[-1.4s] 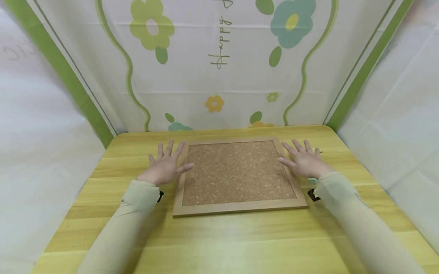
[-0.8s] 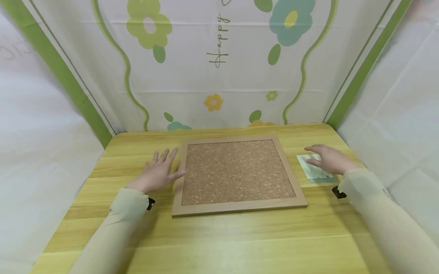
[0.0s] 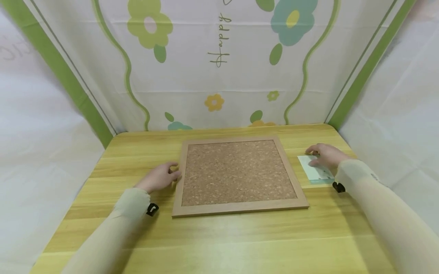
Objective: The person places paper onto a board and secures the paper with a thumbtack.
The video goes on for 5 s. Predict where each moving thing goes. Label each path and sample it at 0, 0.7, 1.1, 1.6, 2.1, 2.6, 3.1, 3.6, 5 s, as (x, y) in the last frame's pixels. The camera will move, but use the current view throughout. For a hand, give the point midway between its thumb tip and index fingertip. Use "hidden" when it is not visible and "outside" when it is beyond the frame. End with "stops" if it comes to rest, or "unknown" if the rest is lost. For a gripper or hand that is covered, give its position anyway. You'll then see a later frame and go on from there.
pale green note paper: (316, 169) (313, 172) (306, 149) (257, 160) (231, 168) stops
left hand: (178, 168) (187, 178) stops
right hand: (309, 160) (312, 160) (314, 137) (253, 147) (228, 158) (223, 157) (226, 157) (227, 157) (327, 149)

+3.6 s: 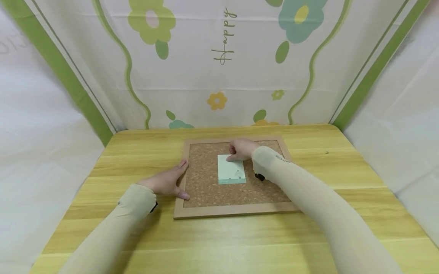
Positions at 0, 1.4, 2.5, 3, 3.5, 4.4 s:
small metal thumbtack: (327, 153) (327, 153) (326, 152) (306, 137) (268, 140) (229, 154)
right hand: (230, 157) (333, 151) (328, 151) (306, 137) (268, 141) (228, 155)

